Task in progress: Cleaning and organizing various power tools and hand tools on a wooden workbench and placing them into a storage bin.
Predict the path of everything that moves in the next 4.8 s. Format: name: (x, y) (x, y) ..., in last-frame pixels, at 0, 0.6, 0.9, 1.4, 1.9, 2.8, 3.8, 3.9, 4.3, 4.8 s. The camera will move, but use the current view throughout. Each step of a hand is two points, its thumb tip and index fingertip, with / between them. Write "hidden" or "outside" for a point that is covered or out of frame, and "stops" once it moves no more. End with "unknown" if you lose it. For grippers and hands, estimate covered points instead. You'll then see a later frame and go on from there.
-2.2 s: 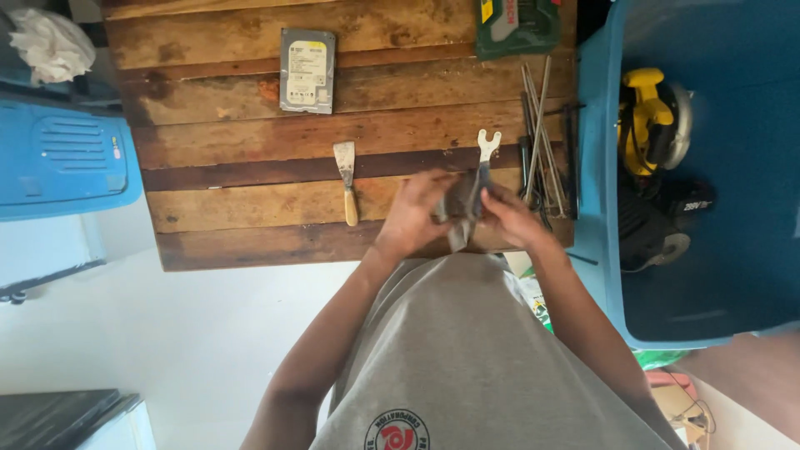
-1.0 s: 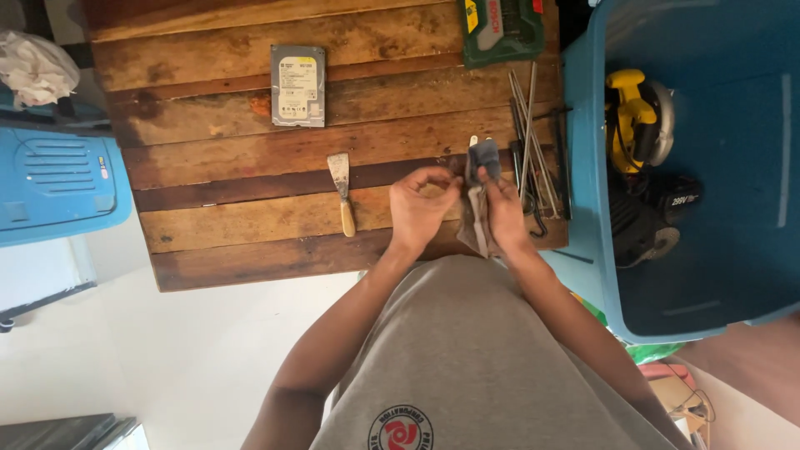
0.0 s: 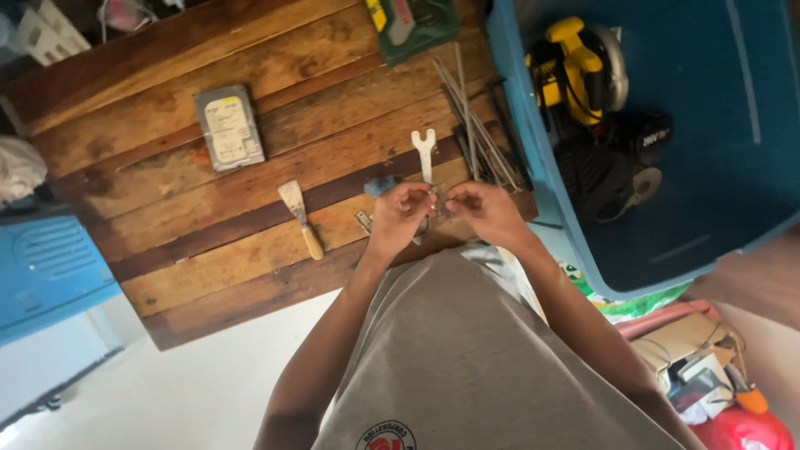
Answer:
grey and blue cloth rag: (385, 190) (385, 190) (385, 190) (385, 190) (385, 190) (385, 190) (385, 190) (385, 190) (422, 177) (434, 181)
small metal hinge: (439, 204) (588, 152) (599, 143) hidden hidden hidden hidden hidden hidden hidden
small metal hinge: (364, 221) (364, 221) (364, 221) (364, 221) (364, 221) (364, 221) (364, 221) (364, 221) (364, 221) (416, 179)
left hand: (432, 200)/(430, 193) (518, 169)/(519, 169) (543, 148)/(546, 150) (529, 138)/(530, 143) (513, 142)/(513, 147) (502, 158)/(503, 161) (406, 168)/(411, 159) (384, 181)/(383, 173) (407, 213)/(388, 185) (412, 178)/(413, 166)
right hand: (448, 207)/(448, 200) (595, 158)/(591, 152) (609, 145)/(604, 142) (539, 171)/(538, 168) (524, 167)/(530, 168) (541, 157)/(540, 162) (598, 93)/(603, 92) (541, 111)/(548, 106) (432, 188)/(431, 157) (426, 182)/(433, 176)

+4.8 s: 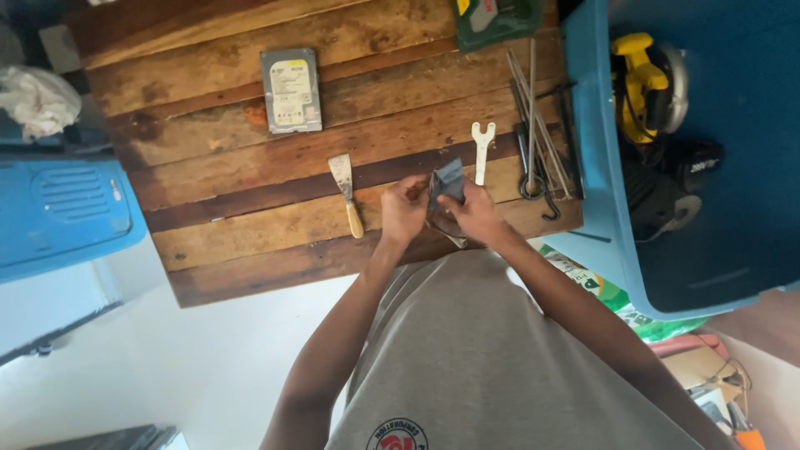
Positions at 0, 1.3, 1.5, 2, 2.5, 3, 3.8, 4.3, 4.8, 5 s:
grey and blue cloth rag: (446, 194) (458, 172) (461, 167) (454, 185) (423, 191) stops
small metal hinge: (429, 190) (437, 160) (440, 152) (439, 190) (484, 182) (596, 165) hidden hidden hidden hidden
left hand: (425, 190)/(428, 178) (439, 169)/(449, 170) (436, 171)/(442, 171) (434, 175)/(430, 181) (452, 174)/(458, 182) (503, 176)/(504, 180) (594, 147)/(594, 149) (582, 149)/(580, 152) (568, 158)/(566, 160) (537, 177)/(524, 161)
right hand: (439, 197)/(447, 191) (450, 172)/(462, 172) (453, 163)/(467, 174) (465, 193)/(477, 163) (498, 189)/(495, 183) (608, 172)/(604, 163) (579, 183)/(582, 180) (553, 177)/(552, 178) (564, 172)/(565, 167) (571, 176)/(565, 173)

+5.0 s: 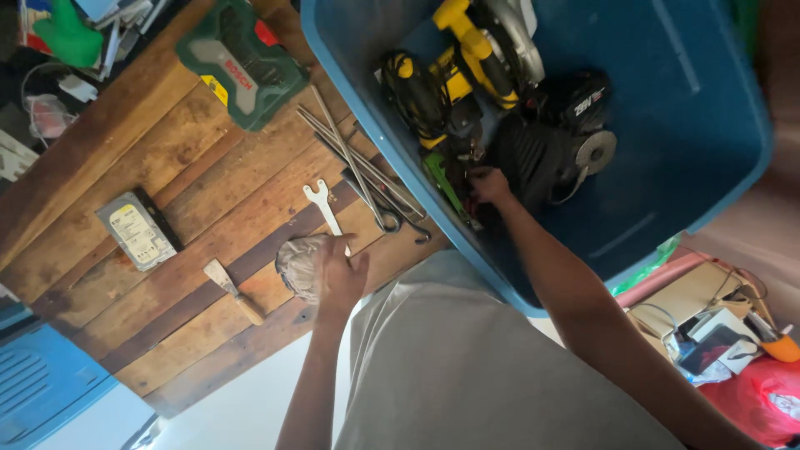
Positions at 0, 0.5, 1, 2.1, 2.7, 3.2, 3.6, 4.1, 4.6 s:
grey and blue cloth rag: (301, 265) (325, 262) (336, 264) (345, 243) (343, 253) (355, 251) (340, 233) stops
small metal hinge: hidden hidden (307, 253) (282, 270) (296, 275) (312, 265) (403, 256) (481, 173) hidden
left hand: (368, 252)/(355, 237) (313, 264)/(309, 251) (312, 262)/(325, 251) (295, 263)/(296, 255) (305, 264)/(308, 261) (298, 244)/(301, 246) (392, 254)/(394, 238) (434, 193)/(444, 177) (434, 157)/(441, 145)
right hand: (470, 178)/(467, 174) (494, 156)/(493, 155) (308, 300)/(300, 263) (309, 252)/(315, 250) (301, 283)/(309, 269) (346, 289)/(353, 243) (421, 253)/(421, 243) (484, 182)/(483, 172) (459, 185)/(469, 177)

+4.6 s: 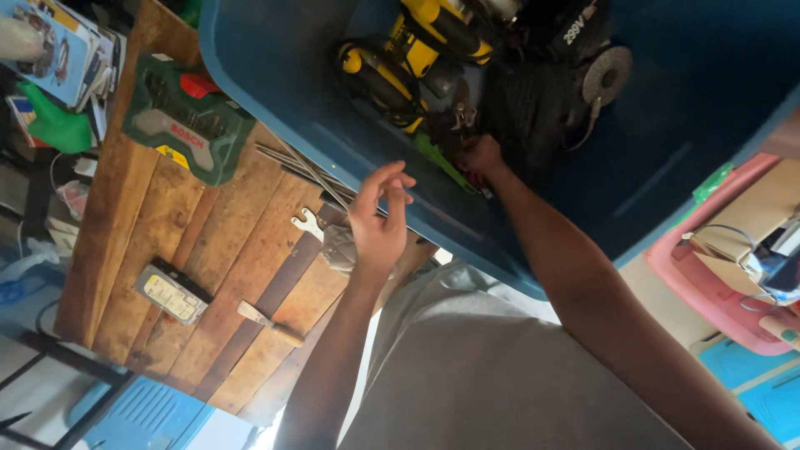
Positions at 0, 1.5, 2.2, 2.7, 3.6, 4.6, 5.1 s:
grey and blue cloth rag: (339, 247) (339, 247) (339, 247) (365, 256) (311, 260) (257, 261) (314, 260)
flat silver forked spanner: (310, 226) (310, 226) (310, 226) (310, 226) (335, 237) (286, 302) (284, 293)
left hand: (397, 180)/(400, 163) (410, 172)/(413, 159) (361, 224)/(350, 211) (342, 265)/(334, 254) (297, 287)/(295, 273) (239, 298)/(225, 281) (292, 287)/(296, 277)
right hand: (458, 154)/(466, 141) (445, 150)/(451, 144) (471, 143)/(465, 128) (365, 247)/(353, 237) (336, 249)/(345, 229) (292, 310)/(305, 308) (292, 321)/(292, 310)

